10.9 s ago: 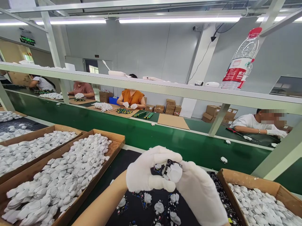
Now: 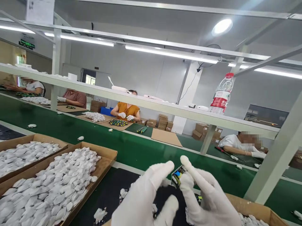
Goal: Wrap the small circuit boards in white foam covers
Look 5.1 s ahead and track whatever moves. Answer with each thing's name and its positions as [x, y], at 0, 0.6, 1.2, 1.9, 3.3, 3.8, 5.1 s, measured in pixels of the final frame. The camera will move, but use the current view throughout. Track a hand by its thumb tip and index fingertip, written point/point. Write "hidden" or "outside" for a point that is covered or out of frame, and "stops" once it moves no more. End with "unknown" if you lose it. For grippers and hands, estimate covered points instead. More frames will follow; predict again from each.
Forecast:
small circuit board with white cover: [180, 176] [176, 181] [173, 187] [173, 178] [174, 178] [178, 186] [172, 196]
left hand: [170, 193]/[170, 163] [175, 183]/[179, 170] [180, 206]/[178, 171] [167, 176]/[171, 163] [169, 184]/[176, 165] [175, 195]/[179, 170] [185, 221]/[182, 179]
right hand: [182, 178]/[183, 158] [184, 178]/[177, 154] [174, 187]/[171, 190] [179, 175]/[176, 180] [180, 181]/[174, 163] [180, 183]/[177, 186] [173, 186]/[165, 187]

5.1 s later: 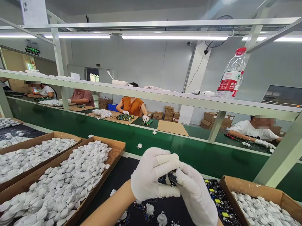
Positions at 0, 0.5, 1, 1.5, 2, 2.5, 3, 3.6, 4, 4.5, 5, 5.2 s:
small circuit board with white cover: [173, 178] [175, 180] [177, 180] [177, 176] [174, 171] [175, 175] [176, 173] [176, 175] [173, 170] [171, 163] [172, 170] [174, 174]
left hand: [185, 199]/[182, 163] [184, 186]/[188, 164] [184, 184]/[192, 167] [176, 178]/[184, 162] [177, 180]/[177, 156] [179, 180]/[178, 160] [178, 178]/[178, 161] [178, 179]/[179, 161] [180, 181]/[177, 157] [175, 168]/[172, 154] [177, 172]/[177, 159] [184, 186]/[179, 161]
right hand: [174, 169]/[167, 171] [181, 172]/[173, 172] [181, 168]/[169, 160] [186, 171]/[174, 160] [173, 168]/[170, 169] [178, 168]/[176, 180] [171, 169]/[172, 175] [180, 169]/[177, 175] [181, 166]/[175, 174] [175, 160]/[168, 158] [172, 161]/[167, 162] [179, 167]/[171, 171]

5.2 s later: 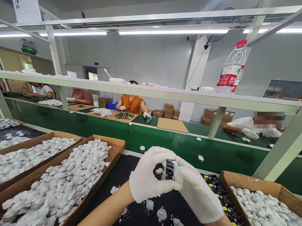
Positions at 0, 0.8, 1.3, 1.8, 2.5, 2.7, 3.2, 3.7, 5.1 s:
small circuit board with white cover: [172, 170] [168, 165] [170, 169] [171, 173] [170, 172] [168, 169] [170, 174] [169, 173] [164, 178]
left hand: [181, 182]/[177, 157] [177, 178]/[173, 158] [183, 185]/[176, 158] [184, 190]/[179, 160] [183, 190]/[178, 158] [182, 190]/[177, 157] [180, 197]/[175, 164] [181, 189]/[178, 160] [174, 207]/[171, 167]
right hand: [176, 163]/[168, 168] [170, 162]/[162, 170] [172, 166]/[165, 169] [175, 164]/[172, 172] [173, 171]/[165, 170] [170, 167]/[164, 170] [166, 174]/[158, 168] [175, 163]/[174, 177] [164, 180]/[157, 188]

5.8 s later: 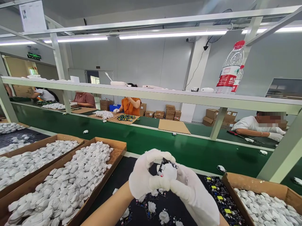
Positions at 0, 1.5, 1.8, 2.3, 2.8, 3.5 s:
small circuit board with white cover: [168, 171] [172, 173] [169, 171] [166, 174] [163, 177] [166, 175]
left hand: [174, 193]/[173, 160] [175, 172]/[177, 162] [180, 184]/[174, 158] [180, 185]/[174, 163] [176, 212]/[174, 162] [178, 184]/[176, 161]
right hand: [166, 180]/[167, 184] [166, 167]/[169, 171] [171, 166]/[175, 179] [162, 169]/[171, 181] [172, 166]/[161, 178] [170, 164]/[166, 178]

